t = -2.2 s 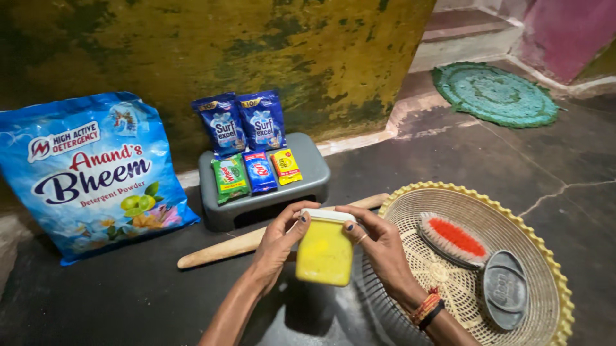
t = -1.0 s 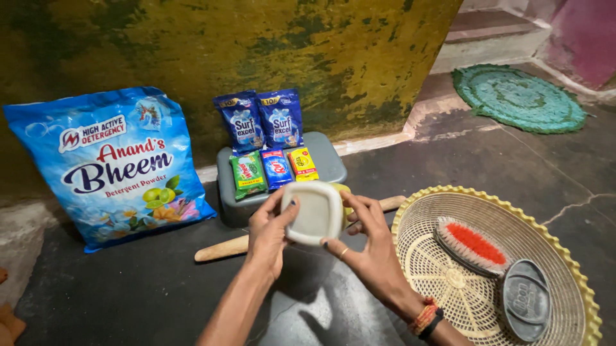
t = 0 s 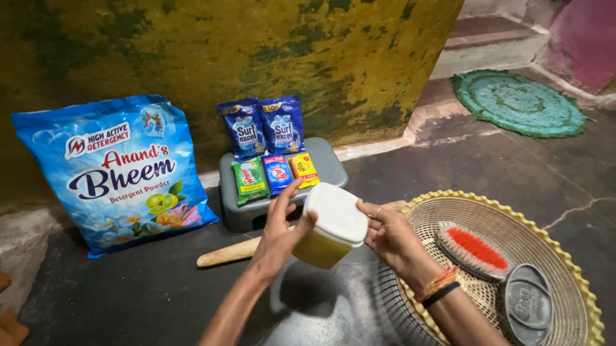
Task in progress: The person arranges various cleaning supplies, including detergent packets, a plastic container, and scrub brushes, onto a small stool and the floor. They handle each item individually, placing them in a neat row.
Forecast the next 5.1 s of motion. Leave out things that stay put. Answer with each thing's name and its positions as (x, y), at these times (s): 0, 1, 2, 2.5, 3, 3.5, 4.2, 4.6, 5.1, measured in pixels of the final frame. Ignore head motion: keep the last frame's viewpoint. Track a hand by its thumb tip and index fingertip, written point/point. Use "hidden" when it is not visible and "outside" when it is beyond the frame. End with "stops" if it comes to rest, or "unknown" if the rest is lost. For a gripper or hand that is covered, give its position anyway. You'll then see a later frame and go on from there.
yellow plastic container with white lid: (329, 227) (328, 224) (316, 225) (315, 215) (310, 226) (315, 229) (320, 212) (310, 201) (314, 198)
left hand: (315, 214)/(298, 181) (298, 199)/(306, 178) (292, 188)/(298, 178) (271, 178)/(308, 190) (289, 190)/(306, 194) (292, 190)/(308, 194) (301, 205)/(309, 199) (290, 191)/(296, 189) (285, 181)/(294, 185)
right hand: (362, 205)/(354, 208) (367, 204)/(349, 184) (351, 191)/(338, 179) (341, 198)/(326, 182) (334, 195)/(316, 193) (340, 190)/(322, 195) (343, 200)/(330, 194) (319, 219)/(346, 172) (300, 235)/(330, 180)

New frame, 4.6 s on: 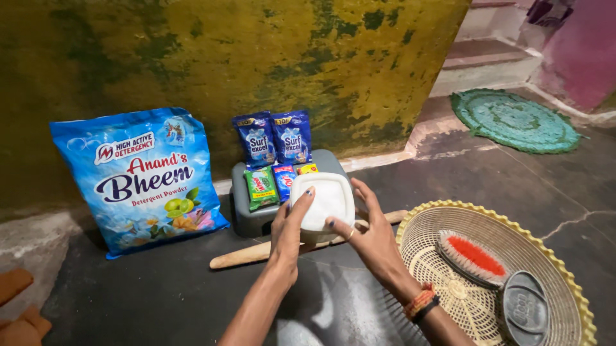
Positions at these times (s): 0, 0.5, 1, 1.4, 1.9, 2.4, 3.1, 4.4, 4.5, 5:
yellow plastic container with white lid: (322, 206) (325, 203) (316, 216) (326, 209) (333, 192) (354, 186) (378, 172) (369, 170) stops
left hand: (305, 196)/(308, 196) (300, 187)/(306, 192) (290, 189)/(302, 197) (301, 185)/(313, 189) (325, 191)/(306, 196) (344, 182)/(326, 188) (358, 183)/(351, 186) (344, 194)/(347, 189) (342, 194)/(348, 186) (342, 194)/(348, 184)
right hand: (331, 221)/(355, 180) (313, 235)/(340, 187) (344, 201)/(349, 190) (346, 187)/(335, 193) (333, 206)/(352, 171) (350, 207)/(367, 169) (373, 191)/(392, 157) (366, 182)/(378, 156) (366, 182)/(377, 156) (367, 182)/(373, 155)

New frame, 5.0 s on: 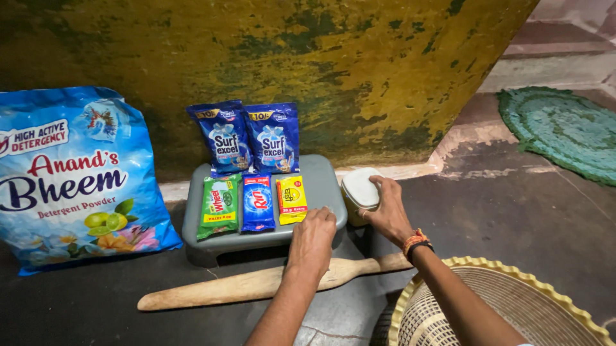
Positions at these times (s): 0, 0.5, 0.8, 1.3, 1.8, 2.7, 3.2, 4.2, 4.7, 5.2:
yellow plastic container with white lid: (361, 194) (362, 182) (361, 178) (357, 172) stops
left hand: (320, 232)/(330, 218) (321, 233)/(330, 225) (324, 233)/(332, 226) (325, 232)/(334, 219) (327, 231)/(334, 220) (335, 232)/(328, 225) (336, 234)/(323, 215) (335, 229)/(326, 214) (336, 231)/(326, 214) (332, 226)/(325, 204)
right hand: (360, 213)/(373, 177) (375, 195)/(370, 174) (386, 192)/(372, 174) (372, 183)/(373, 169) (358, 184)/(376, 164) (353, 186)/(375, 163) (355, 181)/(377, 163) (349, 179)/(364, 169) (351, 185)/(365, 169) (355, 188)/(370, 174)

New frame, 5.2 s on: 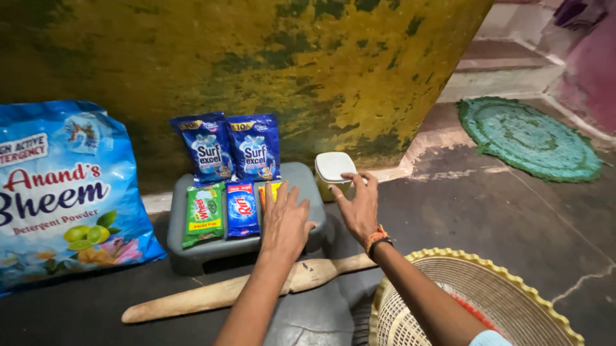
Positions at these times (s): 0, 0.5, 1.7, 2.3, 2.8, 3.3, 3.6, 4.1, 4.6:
red and white scrub brush: (469, 309) (469, 309) (469, 309) (469, 309) (469, 309) (469, 309) (457, 308) (453, 310) (461, 298)
left hand: (313, 226)/(305, 205) (251, 242)/(250, 222) (227, 247)/(229, 235) (247, 258)/(252, 247) (348, 301)/(349, 285) (399, 310)/(395, 282) (396, 313)/(398, 288) (398, 309)/(400, 287) (400, 315)/(401, 285)
right hand: (333, 189)/(346, 176) (298, 207)/(310, 196) (298, 265)/(297, 251) (304, 268)/(302, 255) (396, 295)/(391, 280) (454, 334)/(476, 292) outside/(492, 298) outside/(481, 301) (457, 337)/(496, 300)

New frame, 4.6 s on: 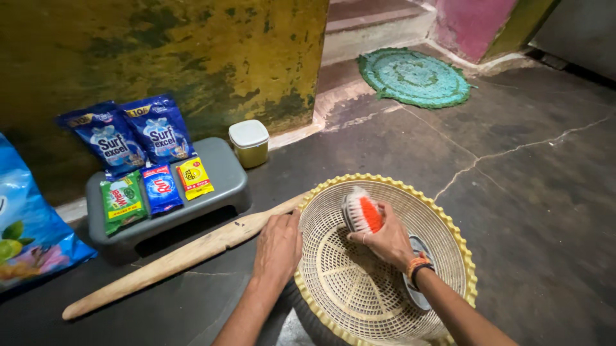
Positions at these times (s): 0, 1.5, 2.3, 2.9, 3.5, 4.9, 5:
red and white scrub brush: (364, 214) (162, 333) (140, 294) (112, 309) (78, 312) (96, 321) (97, 322)
wooden laundry bat: (196, 251) (196, 251) (196, 251) (196, 251) (179, 257) (142, 285) (136, 287)
left hand: (298, 231)/(296, 209) (127, 278)/(184, 275) (74, 308)/(128, 283) (38, 303)/(109, 277) outside/(61, 281) (18, 319)/(82, 291) (20, 319)/(83, 292)
right hand: (352, 238)/(380, 204) (193, 340)/(101, 316) (158, 289)/(165, 272) (126, 331)/(149, 275) (210, 265)/(199, 227) (215, 268)/(201, 251) (214, 268)/(199, 250)

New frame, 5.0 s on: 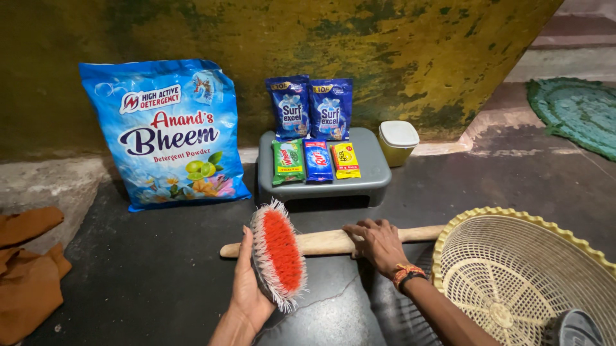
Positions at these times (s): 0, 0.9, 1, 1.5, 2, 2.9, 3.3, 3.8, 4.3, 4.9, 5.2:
red and white scrub brush: (278, 255) (298, 237) (303, 238) (312, 250) (297, 262) (294, 248) (278, 230) stops
wooden laundry bat: (329, 242) (326, 329) (326, 329) (326, 329) (326, 329) (326, 329) (173, 272) (216, 242) (225, 241) (226, 250) (235, 251)
left hand: (243, 231)/(276, 226) (258, 219)/(296, 210) (264, 216)/(302, 209) (277, 213)/(311, 212) (273, 200)/(306, 219) (267, 219)/(286, 226) (247, 260)/(246, 222) (254, 248)/(261, 233) (252, 249)/(259, 232) (252, 253)/(259, 231) (256, 246)/(260, 229)
right hand: (355, 247)/(346, 225) (336, 235)/(327, 224) (341, 227)/(317, 224) (347, 238)/(336, 229) (325, 251)/(319, 227) (272, 284)/(311, 251) (259, 260)/(297, 239) (263, 250)/(300, 237) (258, 254)/(294, 236) (251, 256)/(302, 219) (274, 240)/(310, 225)

